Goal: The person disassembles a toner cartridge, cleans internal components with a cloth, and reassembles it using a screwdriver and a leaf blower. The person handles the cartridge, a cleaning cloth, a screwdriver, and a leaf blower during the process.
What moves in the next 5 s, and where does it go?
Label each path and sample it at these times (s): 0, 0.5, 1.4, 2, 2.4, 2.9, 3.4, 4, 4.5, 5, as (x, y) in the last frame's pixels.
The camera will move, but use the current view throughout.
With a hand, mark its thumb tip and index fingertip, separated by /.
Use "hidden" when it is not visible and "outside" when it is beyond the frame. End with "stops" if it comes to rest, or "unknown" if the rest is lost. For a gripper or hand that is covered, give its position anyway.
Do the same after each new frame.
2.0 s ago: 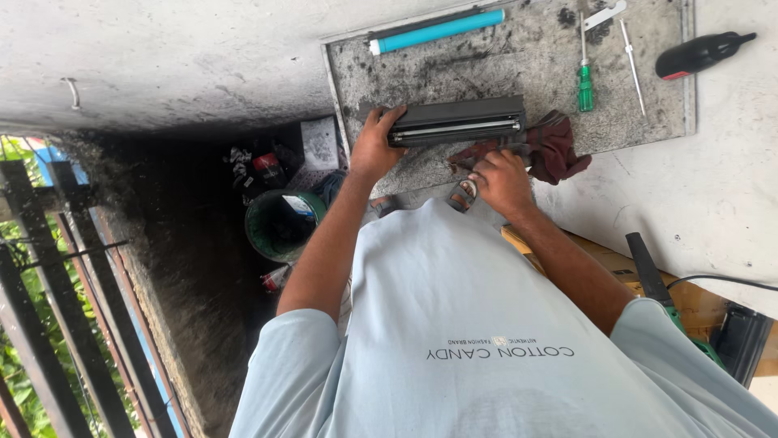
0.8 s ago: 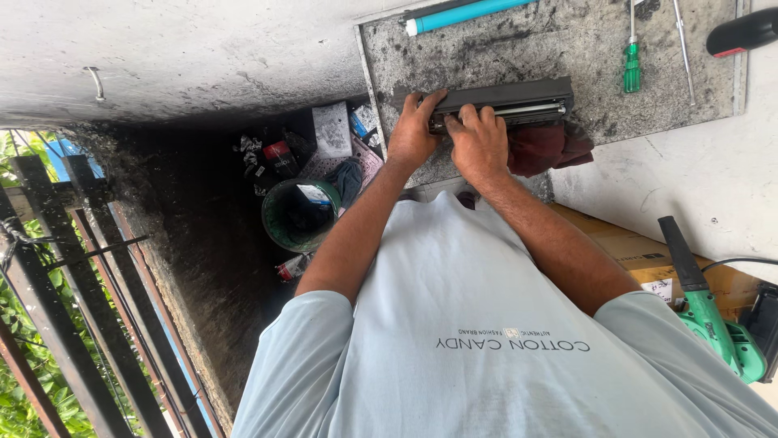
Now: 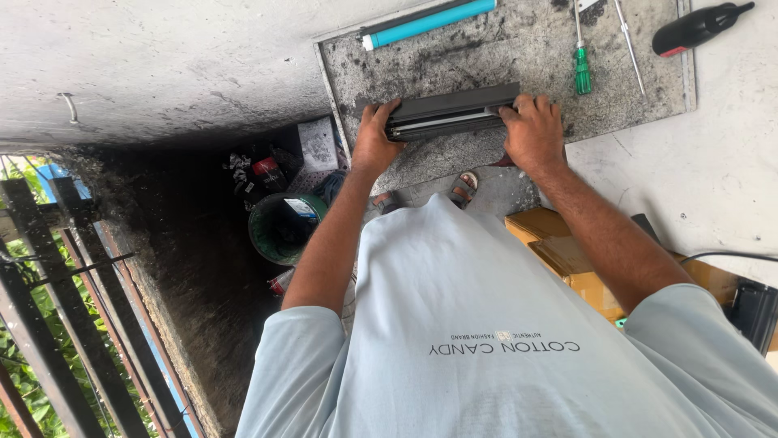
black toner cartridge housing: (447, 112) (451, 107) (452, 107) (454, 107) (456, 105) (450, 99) stops
maroon cleaning cloth: (508, 158) (500, 158) (466, 175) (468, 170) (548, 155) (562, 112) (544, 15) stops
thin black roller: (413, 17) (413, 17) (413, 17) (413, 17) (413, 17) (413, 17) (413, 17) (413, 17) (435, 29) (422, 9)
left hand: (405, 146)/(398, 97) (408, 144)/(401, 95) (409, 142)/(402, 93) (413, 142)/(402, 96) (415, 143)/(406, 94) (412, 137)/(397, 92) (414, 139)/(400, 91) (418, 138)/(402, 92) stops
right hand: (515, 122)/(505, 110) (444, 131)/(443, 123) (473, 131)/(470, 116) (503, 128)/(502, 112) (585, 130)/(575, 123) (574, 41)/(566, 28) (483, 18)/(469, 2) (459, 19)/(455, 8) (444, 25)/(448, 22) (436, 13)/(435, 2)

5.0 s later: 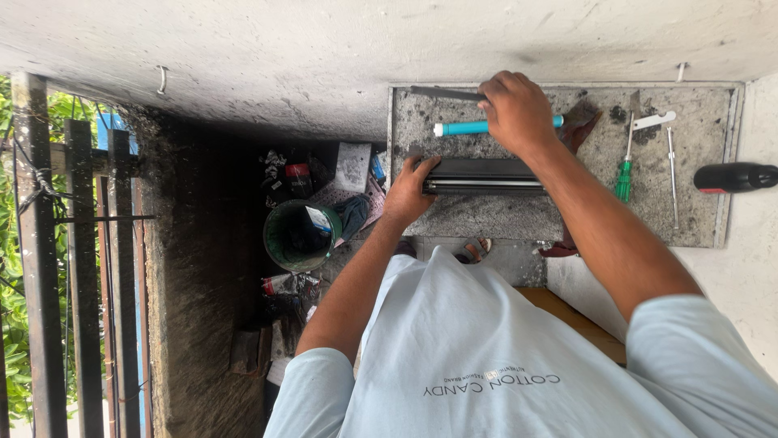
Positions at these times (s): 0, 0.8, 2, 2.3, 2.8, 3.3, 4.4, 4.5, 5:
black toner cartridge housing: (479, 175) (474, 173) (462, 173) (458, 173) (467, 175) (476, 178) stops
thin black roller: (472, 95) hidden (630, 194) (724, 167) (659, 177) (583, 178) (556, 187) (570, 192) (531, 196)
right hand: (482, 102)/(485, 93) (705, 191)/(701, 150) (514, 192)/(534, 161) (565, 176)/(557, 150) (578, 170)/(556, 143) (555, 178)/(547, 156) (540, 187)/(537, 181) (559, 174)/(541, 190) (522, 200)/(525, 179)

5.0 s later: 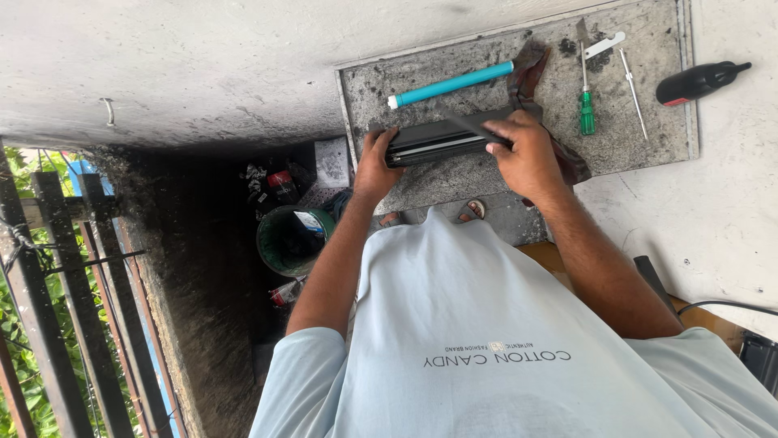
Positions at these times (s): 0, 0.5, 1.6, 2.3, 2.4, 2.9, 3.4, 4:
thin black roller: (481, 131) (445, 137) stops
right hand: (486, 146)/(483, 124) (459, 137)/(449, 133) (460, 157)/(463, 139) (459, 160)/(476, 133) (459, 161)/(476, 135) (459, 161)/(479, 132) (456, 159)/(478, 133) (459, 152)/(476, 128)

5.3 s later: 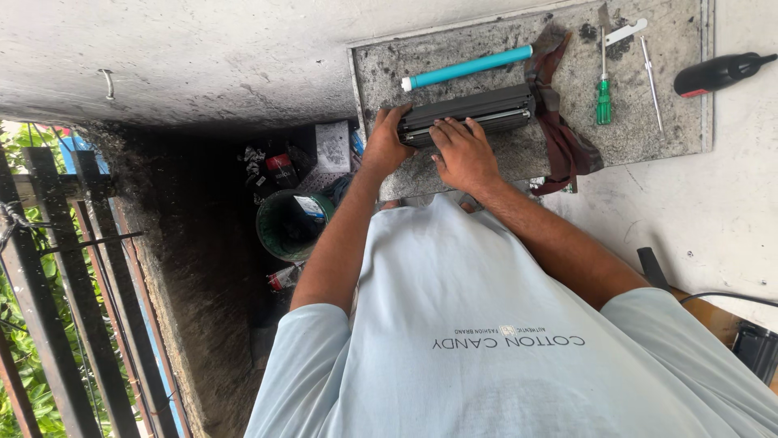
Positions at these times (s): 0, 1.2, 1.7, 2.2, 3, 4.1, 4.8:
turquoise imaging drum: (467, 68) (467, 68) (472, 69) (471, 69) outside (509, 128) (480, 128)
left hand: (418, 156)/(410, 105) (418, 159)/(411, 109) (416, 160)/(410, 109) (417, 162)/(407, 111) (414, 158)/(402, 110) (418, 127)/(410, 101) (404, 98)/(404, 111)
right hand: (436, 160)/(436, 131) (484, 144)/(507, 116) (524, 73)/(523, 52) (524, 66)/(521, 61) outside (579, 112)/(580, 106) (537, 123)/(543, 110)

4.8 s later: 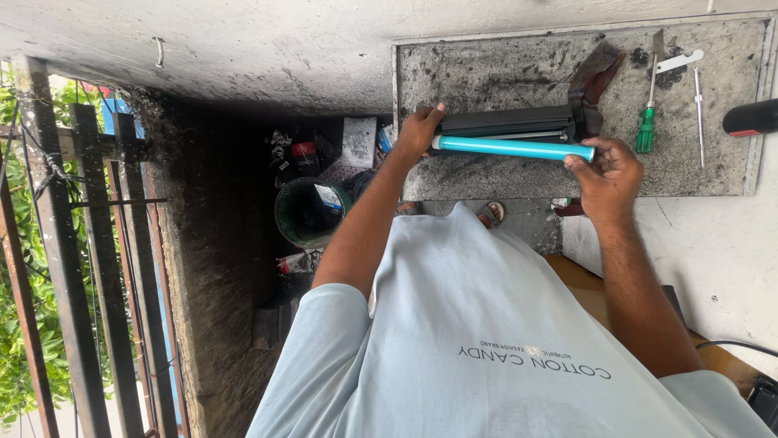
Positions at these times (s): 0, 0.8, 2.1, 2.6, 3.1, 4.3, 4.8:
black toner cartridge housing: (498, 123) (493, 132) (490, 125) (509, 132) (483, 130) stops
turquoise imaging drum: (513, 147) (500, 144) (491, 136) (508, 145) (476, 141) stops
left hand: (439, 105)/(437, 117) (431, 108)/(428, 116) (435, 140)/(426, 136) (468, 155)/(462, 117) (559, 154)/(546, 116) (550, 159)/(538, 120) (553, 157)/(539, 120)
right hand: (571, 151)/(580, 138) (543, 160)/(544, 138) (527, 154)/(532, 137) (572, 154)/(584, 136) (557, 148)/(559, 146) (650, 78)/(652, 72) (613, 122)/(617, 117)

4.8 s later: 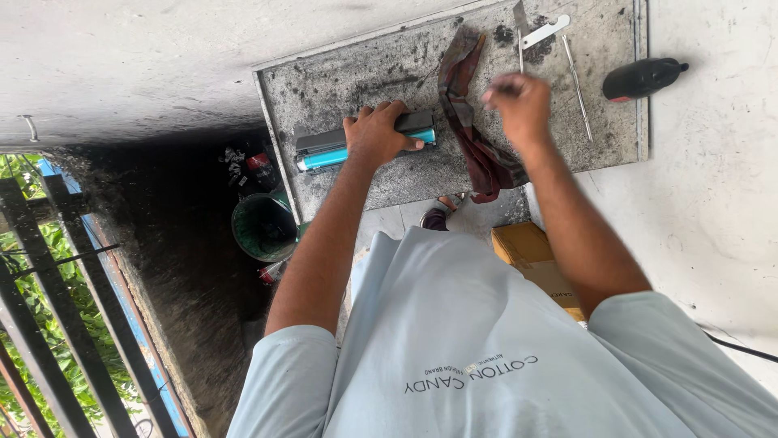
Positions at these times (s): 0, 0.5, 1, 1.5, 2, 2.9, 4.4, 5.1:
black toner cartridge housing: (348, 141) (350, 140) (351, 142) (349, 143) (346, 140) (350, 139) (378, 135) (372, 148)
maroon cleaning cloth: (474, 136) (474, 136) (474, 136) (474, 136) (474, 136) (474, 136) (365, 203) (263, 262)
turquoise imaging drum: (345, 155) (344, 154) (345, 156) (345, 158) (340, 156) (343, 156) (381, 147) hidden
left hand: (424, 149)/(406, 111) (423, 153)/(406, 114) (424, 155)/(407, 117) (423, 155)/(405, 119) (422, 145)/(404, 115) (423, 144)/(402, 111) (370, 169)/(364, 110) (335, 177)/(298, 130)
right hand: (488, 93)/(489, 86) (444, 132)/(449, 129) (444, 143)/(449, 140) (432, 154)/(442, 152) (431, 150)/(440, 140) (434, 136)/(437, 127) (492, 137)/(492, 131) (368, 168)/(360, 135)

